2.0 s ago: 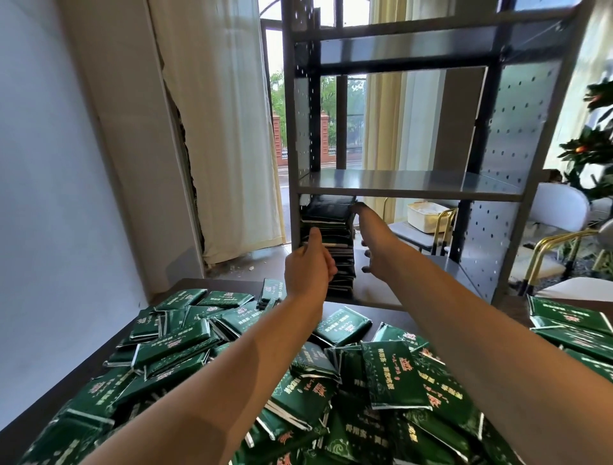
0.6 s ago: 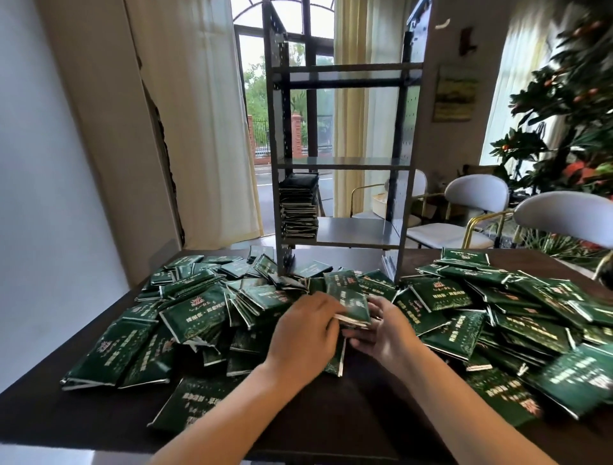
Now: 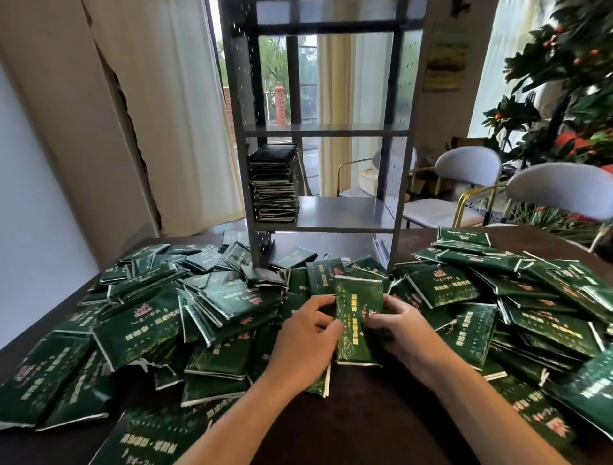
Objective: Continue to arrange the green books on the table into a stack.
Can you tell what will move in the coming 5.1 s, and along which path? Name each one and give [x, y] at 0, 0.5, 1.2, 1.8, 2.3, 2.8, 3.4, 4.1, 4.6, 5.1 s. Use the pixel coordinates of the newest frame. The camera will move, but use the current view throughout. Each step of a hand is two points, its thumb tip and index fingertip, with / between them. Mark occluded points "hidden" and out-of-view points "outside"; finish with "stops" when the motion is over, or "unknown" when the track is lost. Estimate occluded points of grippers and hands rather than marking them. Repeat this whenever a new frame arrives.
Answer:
stack of green booklets: [359, 319] [318, 317] [320, 325] [307, 316] [319, 326] [301, 315] [302, 316] [311, 320] stops
green booklet with gold lettering: [423, 307] [423, 307] [418, 305] [372, 304] [328, 321] [302, 311] [302, 313] hidden hidden hidden
green booklet with gold lettering: hidden hidden hidden hidden hidden [351, 273] [367, 277] [318, 316] [311, 314] [307, 319]
green booklet with gold lettering: hidden hidden hidden hidden hidden hidden hidden [360, 297] [363, 298] [332, 285]
left hand: [344, 319]/[341, 292] [317, 296]/[311, 284] [315, 308]/[323, 300] [293, 300]/[300, 293] [322, 299]/[318, 297] [296, 301]/[294, 287] [294, 302]/[295, 289] [308, 295]/[293, 278] [295, 295]/[265, 269] [296, 301]/[273, 271]
right hand: [361, 327]/[354, 303] [349, 333]/[337, 315] [361, 305]/[359, 264] [402, 294]/[384, 283] [357, 306]/[336, 309] [334, 274]/[347, 264] [366, 285]/[370, 281] [357, 296]/[363, 304] [361, 318]/[355, 290] [341, 309]/[329, 289]

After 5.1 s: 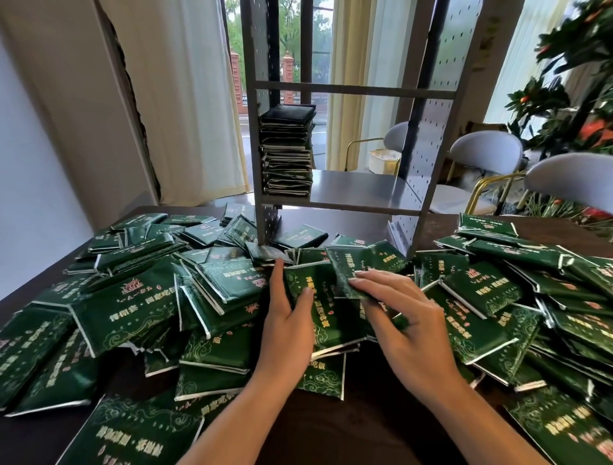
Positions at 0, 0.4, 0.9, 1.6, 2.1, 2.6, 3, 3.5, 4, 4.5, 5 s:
stack of green booklets: [324, 309] [323, 319] [325, 310] [322, 312] [332, 313] [334, 315] [337, 316] [335, 322] [345, 342] [337, 321] [351, 322]
green booklet with gold lettering: [354, 270] [325, 283] [328, 296] [322, 305] hidden hidden hidden hidden hidden hidden hidden
green booklet with gold lettering: hidden hidden [370, 292] [351, 278] [340, 305] [342, 311] [342, 313] hidden hidden hidden hidden
green booklet with gold lettering: [466, 326] [466, 326] [466, 326] [466, 326] [467, 330] [421, 302] [381, 281] [352, 292] [370, 322] [381, 305] [356, 315]
left hand: [309, 285]/[284, 250] [300, 266]/[301, 250] [310, 284]/[287, 255] [310, 278]/[281, 247] [322, 292]/[297, 259] [325, 292]/[303, 259] [326, 290]/[314, 265] [320, 288]/[320, 267] [352, 301]/[335, 266] [325, 276]/[306, 254] [354, 309]/[325, 264]
right hand: [362, 298]/[352, 276] [337, 319]/[321, 297] [364, 346]/[350, 287] [354, 303]/[343, 271] [400, 307]/[386, 274] [419, 316]/[398, 280] [407, 297]/[393, 284] [370, 312]/[359, 310] [380, 336]/[347, 291] [389, 287]/[397, 300] [431, 307]/[449, 272]

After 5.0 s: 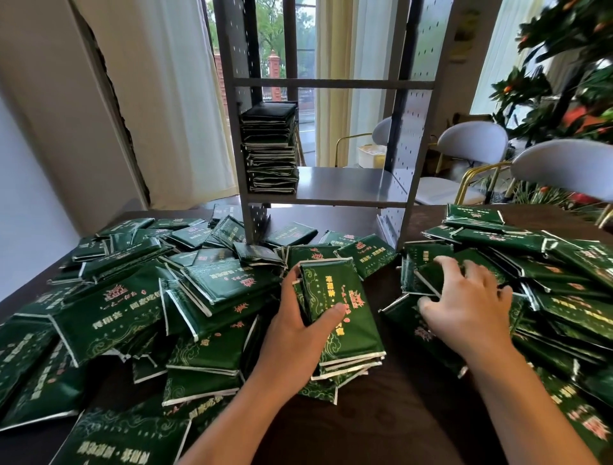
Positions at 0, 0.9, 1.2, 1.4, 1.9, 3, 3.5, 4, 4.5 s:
stack of green booklets: [340, 316] [338, 319] [331, 313] [331, 311] [340, 315] [299, 291] [342, 314] stops
green booklet with gold lettering: hidden [400, 322] [392, 295] [390, 273] [348, 306] [300, 279] hidden hidden hidden
green booklet with gold lettering: [426, 331] [426, 331] [426, 331] [426, 331] [426, 331] [394, 310] [350, 304] stops
green booklet with gold lettering: hidden hidden hidden hidden hidden hidden hidden [409, 276] [398, 283]
left hand: [342, 304]/[312, 260] [339, 305]/[313, 263] [333, 295]/[279, 250] [331, 291]/[279, 249] [339, 302]/[286, 251] [294, 279]/[243, 254] [330, 283]/[304, 252] [343, 303]/[303, 260] [346, 302]/[302, 257]
right hand: [420, 298]/[436, 262] [398, 325]/[385, 303] [405, 272]/[408, 277] [405, 263]/[405, 269] [361, 294]/[369, 304] [397, 282]/[398, 263] [361, 284]/[370, 279] [399, 313]/[382, 265] [378, 291]/[410, 264]

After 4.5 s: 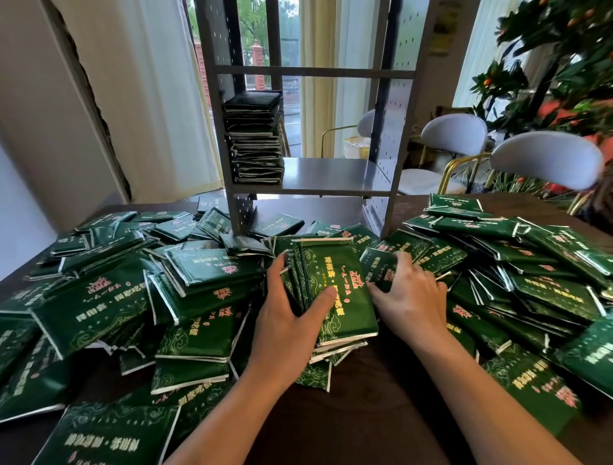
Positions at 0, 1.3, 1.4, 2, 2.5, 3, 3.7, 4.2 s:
stack of green booklets: [330, 299] [331, 297] [331, 298] [333, 296] [333, 294] [317, 288] [320, 291] [324, 294]
green booklet with gold lettering: [383, 269] [335, 286] [334, 287] [335, 285] [335, 285] [316, 275] [320, 279] [326, 283]
green booklet with gold lettering: hidden [416, 326] [416, 326] [429, 353] [393, 360] [405, 340] [390, 317] [395, 251]
left hand: [333, 287]/[289, 245] [330, 286]/[287, 249] [327, 289]/[287, 250] [331, 286]/[296, 252] [330, 283]/[295, 251] [306, 279]/[287, 253] [311, 281]/[292, 253] [318, 282]/[292, 250]
right hand: [364, 278]/[395, 251] [368, 275]/[364, 250] [395, 277]/[384, 256] [405, 324]/[369, 296] [376, 322]/[383, 323] [383, 293]/[373, 290] [375, 299]/[369, 287] [393, 249]/[389, 238]

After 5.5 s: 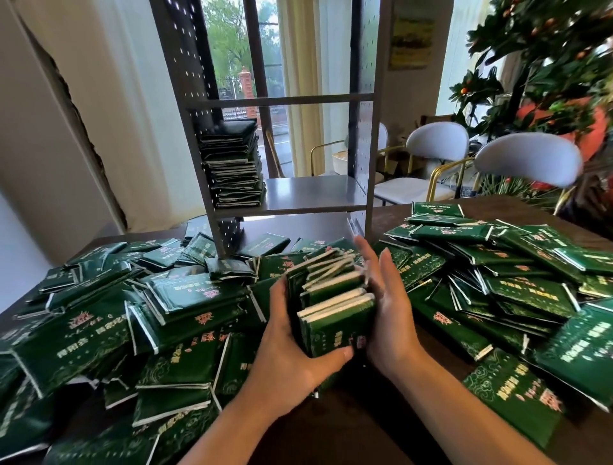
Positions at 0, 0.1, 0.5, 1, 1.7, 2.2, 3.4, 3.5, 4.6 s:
stack of green booklets: [330, 302] [332, 305] [332, 313] [334, 316] [357, 329] [361, 330] [362, 340] [362, 340] [354, 331]
green booklet with gold lettering: hidden hidden [273, 298] [273, 298] [273, 298] [287, 297] [349, 310] [360, 317] [346, 313]
left hand: [351, 356]/[302, 273] [353, 361]/[301, 268] [355, 372]/[289, 267] [355, 368]/[295, 266] [345, 322]/[306, 275] [327, 312]/[325, 290] [312, 329]/[348, 307] [321, 336]/[357, 309] [240, 254]/[253, 246]
right hand: [373, 255]/[343, 235] [367, 258]/[333, 247] [358, 255]/[331, 238] [350, 279]/[325, 250] [335, 287]/[338, 290] [351, 282]/[345, 275] [393, 248]/[362, 271] [377, 245]/[360, 263] [346, 274]/[350, 280]

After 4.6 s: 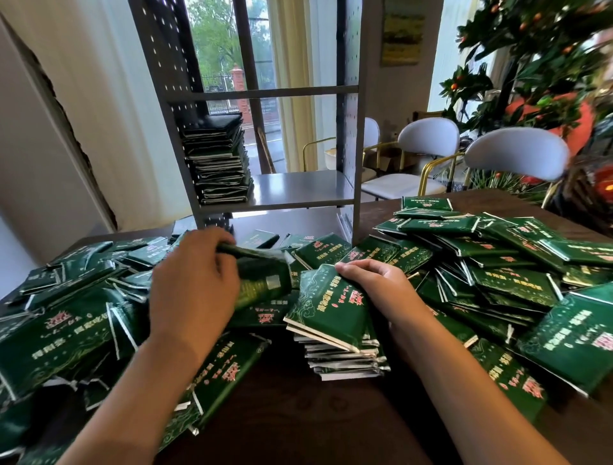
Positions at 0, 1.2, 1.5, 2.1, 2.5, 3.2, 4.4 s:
green booklet with gold lettering: [254, 275] [317, 303] [313, 302] [334, 290] [331, 288] [333, 287] hidden
green booklet with gold lettering: hidden hidden hidden hidden hidden [237, 261] [323, 276]
left hand: [221, 249]/[235, 241] [317, 301]/[306, 255] [323, 309]/[298, 273] [330, 289]/[316, 260] [278, 289]/[287, 260] [250, 268]/[259, 258] [322, 289]/[278, 212]
right hand: [331, 267]/[336, 274] [339, 244]/[335, 280] [345, 248]/[335, 284] [334, 262]/[332, 246] [333, 274]/[331, 264] [336, 272]/[335, 264] [348, 256]/[328, 274]

